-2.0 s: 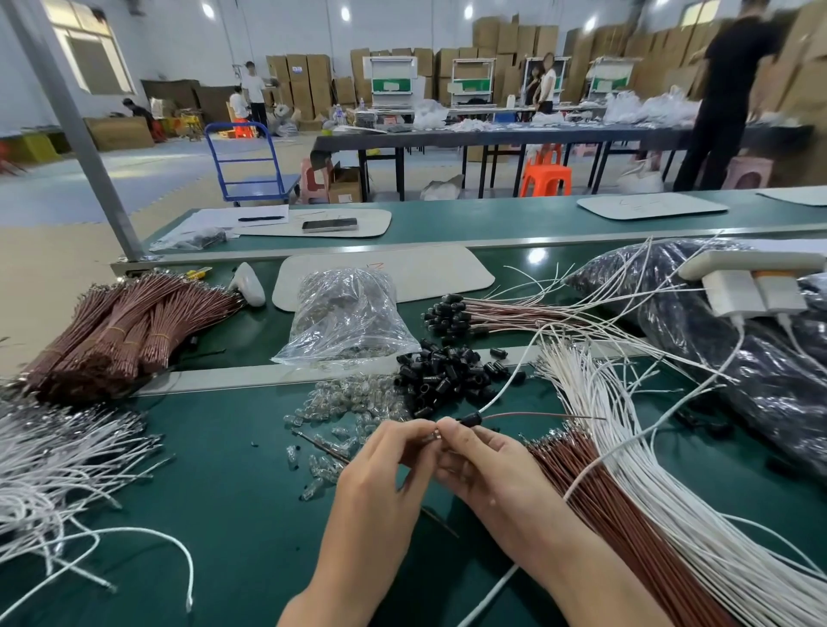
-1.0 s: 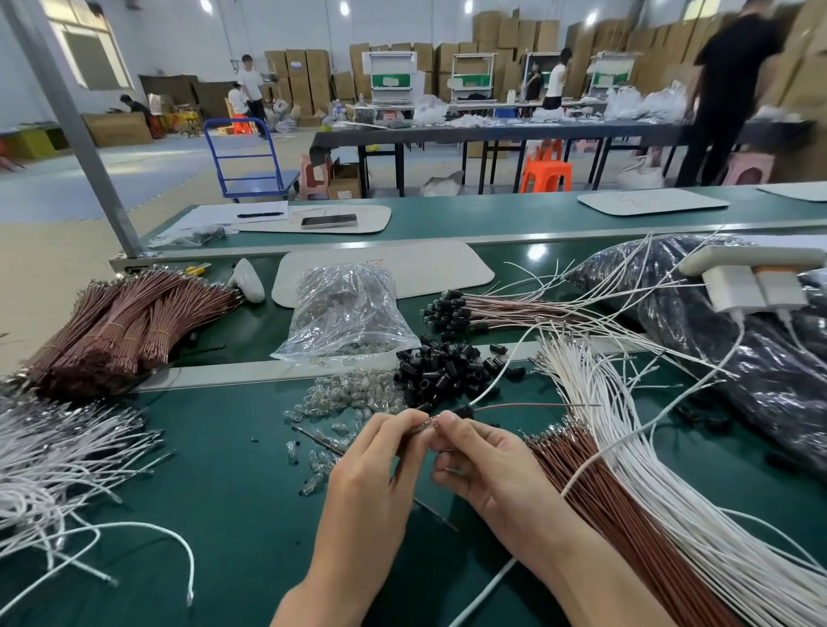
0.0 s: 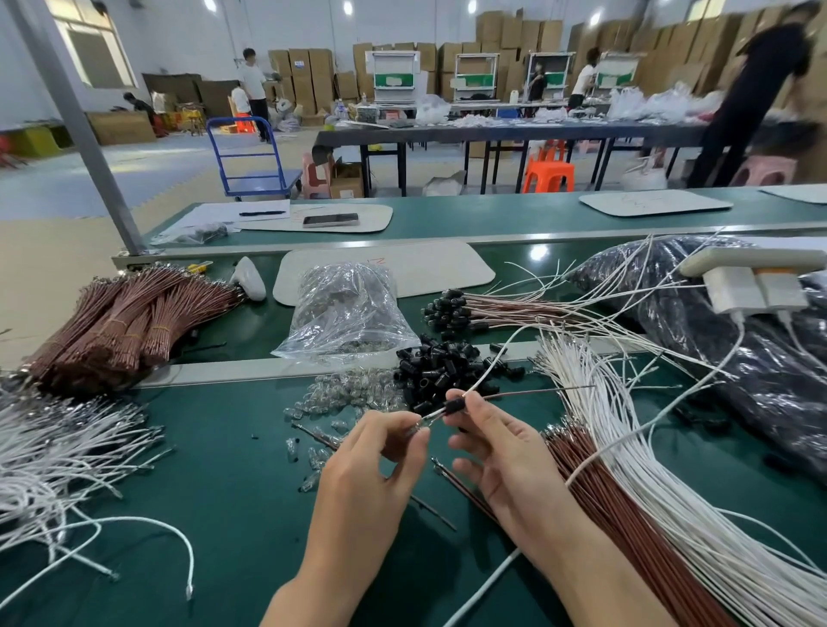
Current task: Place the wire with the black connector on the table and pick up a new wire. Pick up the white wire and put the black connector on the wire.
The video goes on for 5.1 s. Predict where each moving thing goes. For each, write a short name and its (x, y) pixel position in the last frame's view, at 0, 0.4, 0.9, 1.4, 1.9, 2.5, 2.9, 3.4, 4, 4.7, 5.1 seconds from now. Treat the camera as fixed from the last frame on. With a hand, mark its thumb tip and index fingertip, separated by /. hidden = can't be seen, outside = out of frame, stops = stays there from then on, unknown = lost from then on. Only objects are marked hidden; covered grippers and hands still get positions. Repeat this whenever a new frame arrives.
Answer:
brown and white wire pair with black connector: (481, 394) (469, 406) (480, 412) (488, 426) (486, 426) (484, 428) (483, 431) (459, 422) (444, 356) (502, 289) hidden
left hand: (424, 435)/(423, 427) (426, 441)/(427, 431) (426, 437)/(422, 417) (430, 437)/(400, 450) (418, 433)/(392, 469) (417, 433)/(391, 463) (413, 429)/(385, 478) (366, 402)/(369, 455) (321, 385)/(338, 383) (442, 286)/(434, 278) (408, 320)/(408, 300)
right hand: (465, 399)/(438, 400) (446, 414)/(420, 412) (448, 417)/(436, 407) (429, 429)/(429, 423) (439, 426)/(434, 424) (433, 429)/(431, 428) (434, 432)/(431, 433) (441, 416)/(433, 413) (523, 345)/(502, 331) (572, 272)/(559, 269) (549, 275)/(538, 260)

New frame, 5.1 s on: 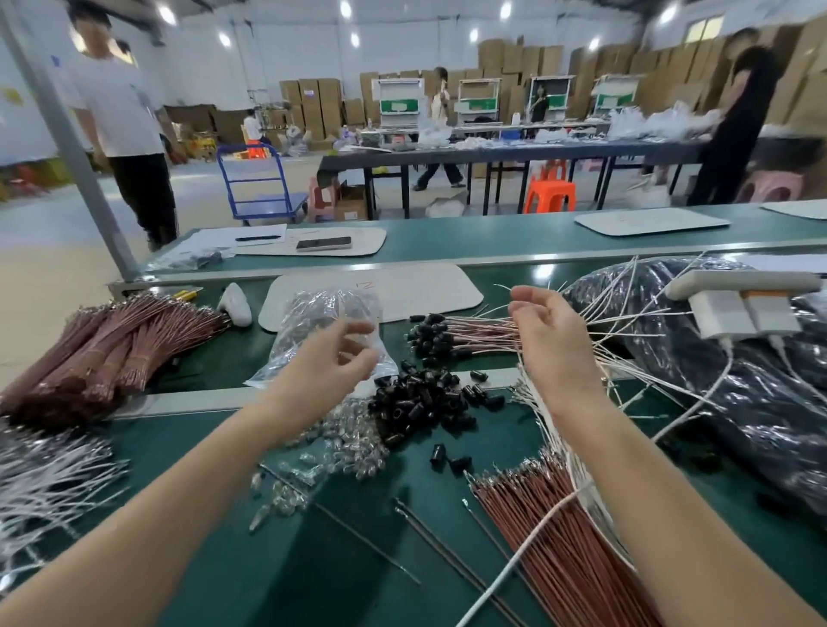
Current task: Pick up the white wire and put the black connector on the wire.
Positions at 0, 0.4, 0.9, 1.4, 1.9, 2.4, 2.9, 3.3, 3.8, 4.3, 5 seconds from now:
single brown wire: (339, 521) (348, 560) (317, 515) (287, 470) (323, 470) (343, 476) (337, 477) (349, 482) (367, 479) (400, 458) (424, 446)
black connector: hidden hidden hidden hidden (415, 440) (418, 447) (392, 457) (391, 460) (418, 445) (391, 461) (385, 470)
left hand: (378, 349)/(378, 329) (353, 539)/(378, 505) (339, 534)/(360, 531) (313, 469)/(324, 443) (330, 468)/(336, 454) (344, 478)/(351, 461) (340, 478)/(349, 464) (356, 483)/(363, 471) (363, 494)/(363, 485) (363, 486)/(361, 479) (364, 501)/(368, 490)
right hand: (520, 303)/(509, 287) (468, 380)/(464, 364) (441, 443)/(435, 415) (409, 419)/(413, 395) (408, 431)/(405, 425) (423, 440)/(426, 401) (397, 456)/(410, 406) (393, 464)/(396, 429) (422, 447)/(418, 415) (396, 459)/(390, 423) (378, 473)/(367, 438)

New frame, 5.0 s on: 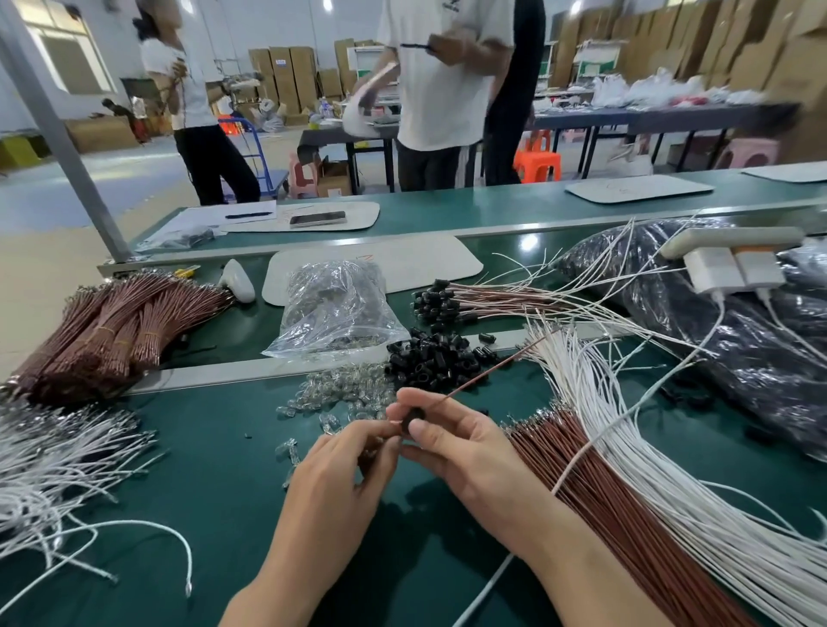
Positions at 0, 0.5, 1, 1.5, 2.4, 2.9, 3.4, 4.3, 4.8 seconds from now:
single brown wire: (457, 389) (505, 366) (541, 350) (591, 346) (583, 350) (500, 359) (469, 371) (539, 367) (520, 364)
black connector: (413, 419) (478, 378) (503, 367) (576, 352) (577, 355) (469, 382) (446, 398) (498, 371) (479, 375)
single white wire: hidden hidden hidden hidden (494, 274) (373, 383) (332, 413) (332, 416) (324, 417)
left hand: (396, 447)/(397, 439) (397, 449)/(401, 439) (433, 470)/(435, 454) (474, 421)/(483, 411) (504, 285)/(513, 292) (282, 371)/(295, 365) (369, 400)/(381, 403) (351, 411)/(365, 408) (346, 410)/(360, 405)
right hand: (407, 422)/(394, 391) (481, 386)/(475, 360) (504, 377)/(498, 344) (570, 357)/(575, 329) (572, 359)/(573, 332) (467, 388)/(457, 359) (442, 407)/(427, 383) (507, 373)/(497, 352) (485, 379)/(476, 354)

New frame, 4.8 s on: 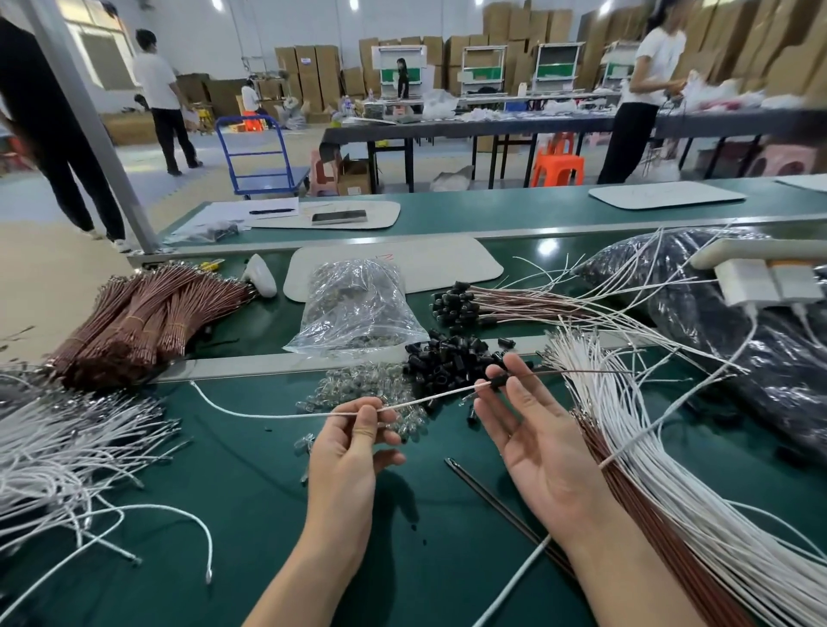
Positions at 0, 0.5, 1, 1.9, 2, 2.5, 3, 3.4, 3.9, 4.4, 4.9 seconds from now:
single brown wire: (543, 371) (532, 380) (527, 390) (469, 410) (469, 410) (457, 392) (447, 415) (446, 398) (448, 389) (444, 360) (507, 405)
black connector: (500, 380) (498, 384) (500, 385) (428, 410) (427, 410) (457, 389) (424, 414) (390, 404) (370, 396) (356, 389) (438, 415)
single white wire: (344, 414) (306, 417) (350, 406) (369, 414) (371, 413) (412, 390) (387, 420) (420, 393) (444, 376) (453, 357) (507, 386)
left hand: (365, 408)/(379, 404) (368, 408)/(380, 400) (368, 400)/(382, 399) (409, 414)/(417, 404) (407, 413)/(417, 407) (371, 395)/(392, 393) (416, 414)/(427, 402) (383, 402)/(402, 396) (359, 393)/(383, 387) (346, 391)/(364, 381) (410, 409)/(423, 401)
right hand: (506, 384)/(497, 359) (503, 387)/(494, 367) (506, 385)/(495, 372) (453, 410)/(439, 403) (453, 410)/(439, 405) (499, 384)/(481, 380) (461, 400)/(451, 394) (498, 386)/(487, 378) (570, 363)/(560, 362) (572, 359)/(526, 362) (453, 402)/(441, 396)

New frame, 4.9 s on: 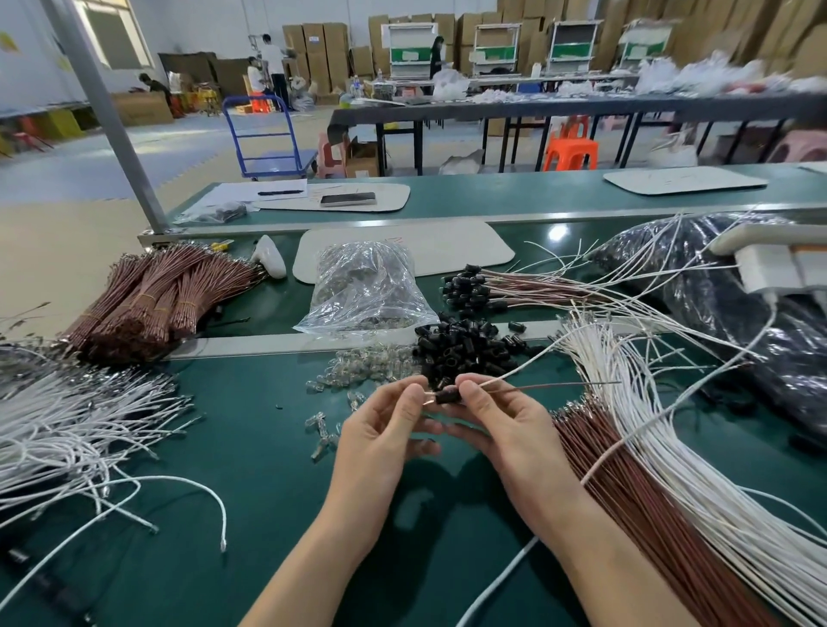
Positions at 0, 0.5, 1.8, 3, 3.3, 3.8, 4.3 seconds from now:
single brown wire: (519, 387) (521, 387) (533, 378) (542, 372) (537, 367) (530, 363) (540, 363)
black connector: (448, 396) (461, 391) (466, 401) (476, 393) stops
single white wire: (519, 367) (525, 364) (533, 365) (537, 358) (534, 357) (537, 357) (547, 383)
left hand: (422, 388)/(434, 381) (426, 394)/(437, 398) (434, 407)/(444, 406) (437, 408)/(451, 424) (437, 412)/(448, 426) (435, 415)/(445, 424) (437, 416)/(444, 417)
right hand: (464, 382)/(452, 377) (471, 384)/(459, 375) (446, 412)/(452, 388) (451, 404)/(458, 387) stops

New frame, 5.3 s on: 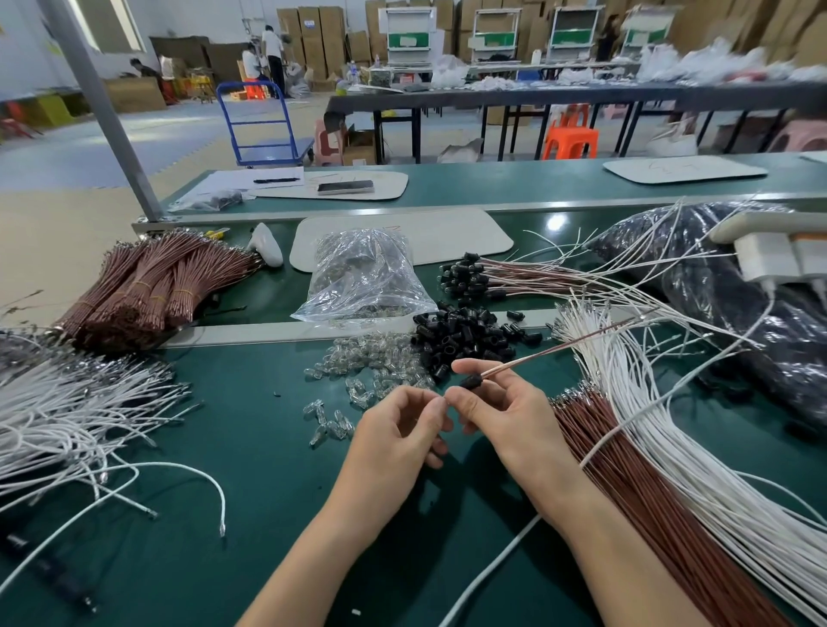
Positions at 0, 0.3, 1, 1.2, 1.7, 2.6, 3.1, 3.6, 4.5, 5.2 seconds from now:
single brown wire: (543, 353) (542, 351) (538, 348) (540, 351) (546, 356) (534, 360) (533, 360) (534, 360) (530, 368) (528, 374)
black connector: (470, 381) (470, 382) (480, 373) (483, 375) (501, 367) (497, 369) (499, 369) (498, 368) (491, 373) (488, 383)
single white wire: (548, 349) (547, 347) (548, 342) (551, 340) (566, 342) (570, 373) (574, 376) (573, 376) (566, 387) (561, 392)
small clear plastic insert: hidden hidden hidden hidden hidden (434, 378) (447, 387) (448, 388) (442, 382) (442, 393)
left hand: (439, 402)/(444, 411) (439, 404)/(444, 412) (436, 400)/(440, 407) (438, 400)/(445, 406) (363, 399)/(354, 385) (434, 386)/(432, 375) (444, 397)/(444, 383) (445, 398)/(443, 386) (442, 391)/(443, 382) (444, 405)/(445, 386)
right hand: (447, 391)/(450, 368) (446, 390)/(449, 364) (449, 382)/(439, 376) (443, 385)/(432, 386) (459, 376)/(448, 382) (462, 375)/(446, 382) (462, 375)/(448, 386) (462, 374)/(448, 383) (452, 378)/(438, 382) (450, 382)/(437, 392)

